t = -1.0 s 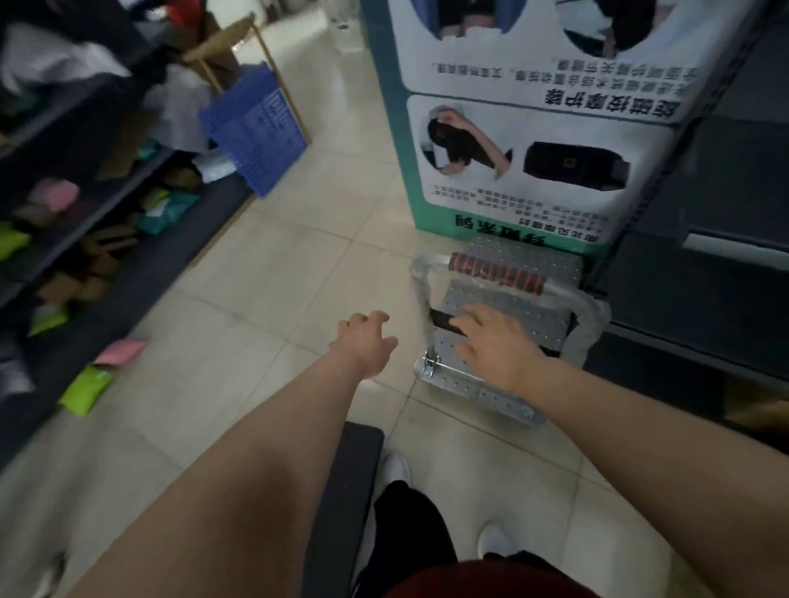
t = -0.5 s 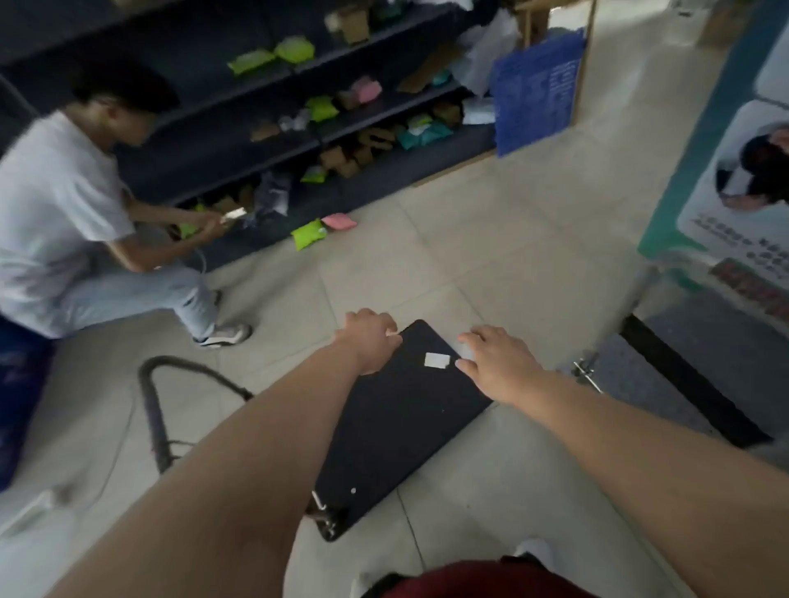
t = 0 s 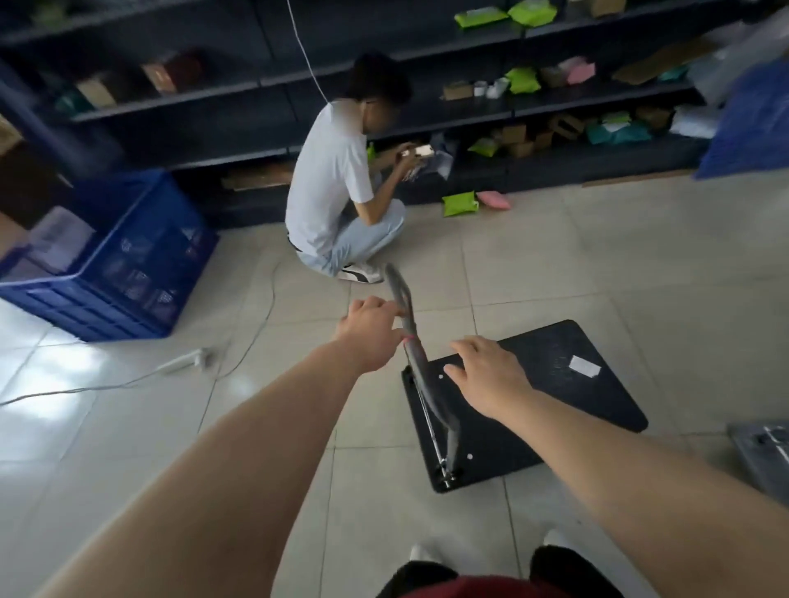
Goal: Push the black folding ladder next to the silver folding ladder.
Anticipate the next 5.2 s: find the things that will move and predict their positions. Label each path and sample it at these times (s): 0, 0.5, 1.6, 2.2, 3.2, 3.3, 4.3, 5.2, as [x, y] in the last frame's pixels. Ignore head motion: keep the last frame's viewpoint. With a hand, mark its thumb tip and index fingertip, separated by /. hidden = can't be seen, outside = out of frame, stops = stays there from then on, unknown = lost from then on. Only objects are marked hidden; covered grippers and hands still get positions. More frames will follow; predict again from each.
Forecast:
black folding platform cart: [524, 395] [524, 395] [485, 383] [533, 366] [647, 308] [659, 303] outside outside
left hand: [402, 330]/[402, 311] [340, 316]/[341, 296] [392, 301]/[408, 303] [462, 280]/[476, 284] [617, 220]/[633, 219] [637, 215]/[650, 215] outside outside
right hand: [447, 361]/[453, 341] [381, 323]/[397, 307] [411, 357]/[428, 358] [496, 335]/[507, 333] [670, 265]/[682, 267] [691, 260]/[703, 263] outside outside

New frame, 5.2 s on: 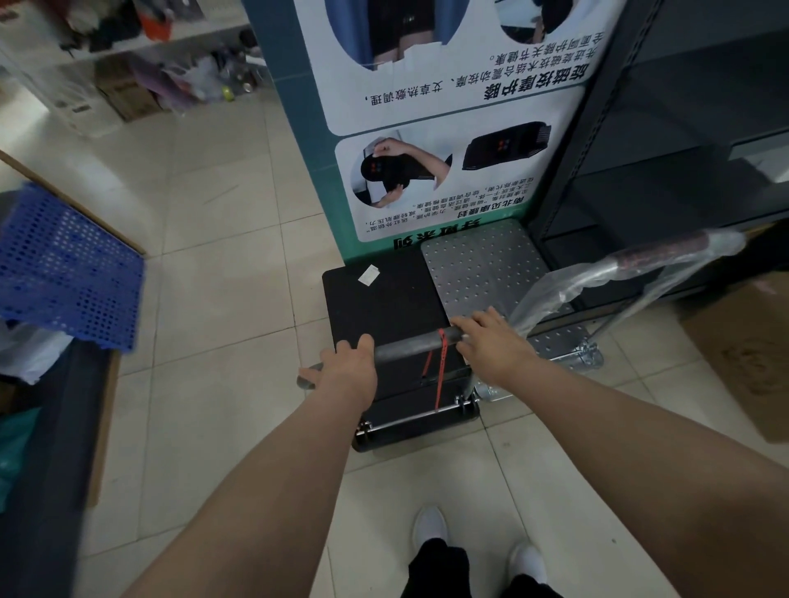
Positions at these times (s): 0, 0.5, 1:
black folding platform cart: [392, 342] [397, 350] [446, 391]
left hand: [358, 378]/[364, 348] [382, 373]/[373, 334] [446, 387]/[433, 346]
right hand: [461, 340]/[454, 315] [463, 355]/[462, 314] [519, 402]/[516, 363]

